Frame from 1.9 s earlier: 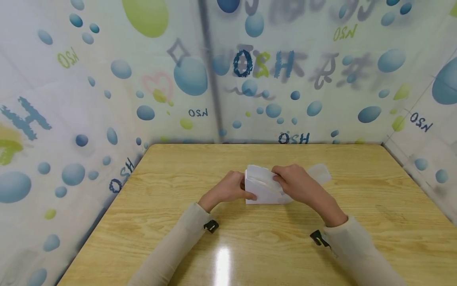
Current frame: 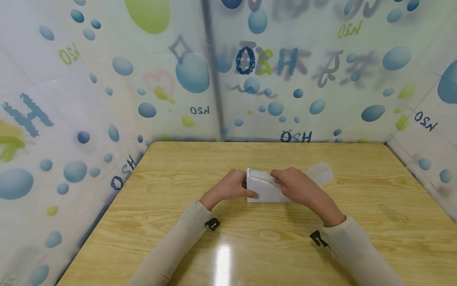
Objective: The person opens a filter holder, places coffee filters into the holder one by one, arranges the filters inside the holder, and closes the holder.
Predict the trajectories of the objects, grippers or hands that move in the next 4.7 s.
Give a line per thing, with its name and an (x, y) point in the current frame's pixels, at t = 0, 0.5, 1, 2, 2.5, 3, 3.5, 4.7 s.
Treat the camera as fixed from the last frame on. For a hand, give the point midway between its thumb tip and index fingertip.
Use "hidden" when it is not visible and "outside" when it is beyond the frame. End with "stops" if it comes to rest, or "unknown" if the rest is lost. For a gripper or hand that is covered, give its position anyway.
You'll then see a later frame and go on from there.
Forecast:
right hand: (270, 181) (269, 183) (269, 185) (269, 183) (270, 182) (275, 178) (282, 169) (314, 159)

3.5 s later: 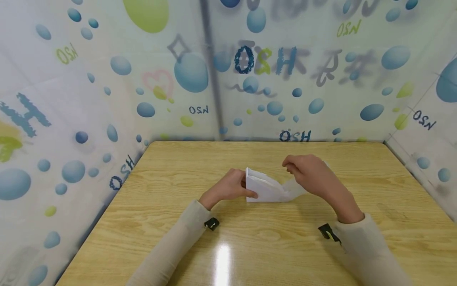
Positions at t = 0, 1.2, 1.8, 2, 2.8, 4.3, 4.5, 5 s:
right hand: (281, 168) (313, 158) (312, 171) (313, 172) (314, 171) (311, 170) stops

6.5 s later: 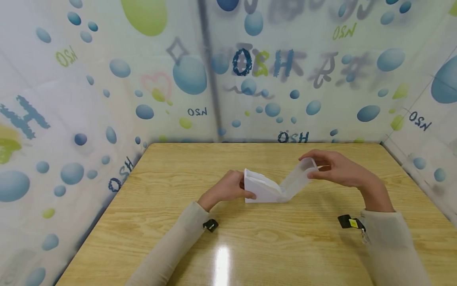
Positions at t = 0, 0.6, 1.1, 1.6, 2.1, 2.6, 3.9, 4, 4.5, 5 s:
right hand: (299, 168) (296, 167) (294, 167) (292, 168) (289, 168) (287, 168) (281, 170) (281, 170) (280, 171) (278, 172)

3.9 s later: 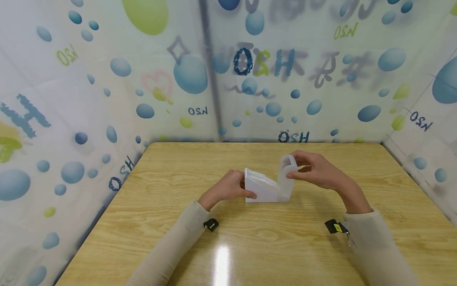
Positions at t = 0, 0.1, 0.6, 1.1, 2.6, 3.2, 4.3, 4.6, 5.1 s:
right hand: (282, 169) (282, 170) (280, 170) (279, 172) (272, 175) (271, 176) (269, 180) stops

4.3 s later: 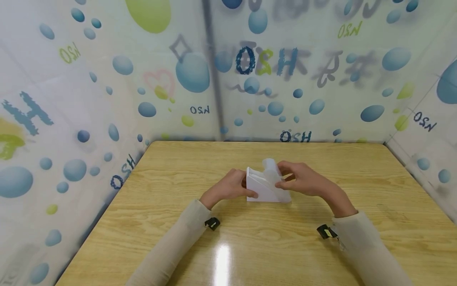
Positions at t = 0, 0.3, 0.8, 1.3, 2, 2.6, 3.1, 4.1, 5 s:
left hand: (255, 190) (255, 190) (255, 190) (255, 190) (254, 191) (254, 191) (255, 190) (255, 192) (238, 189)
right hand: (271, 179) (270, 180) (269, 181) (269, 183) (268, 184) (268, 186) (267, 188) (273, 193) (290, 188)

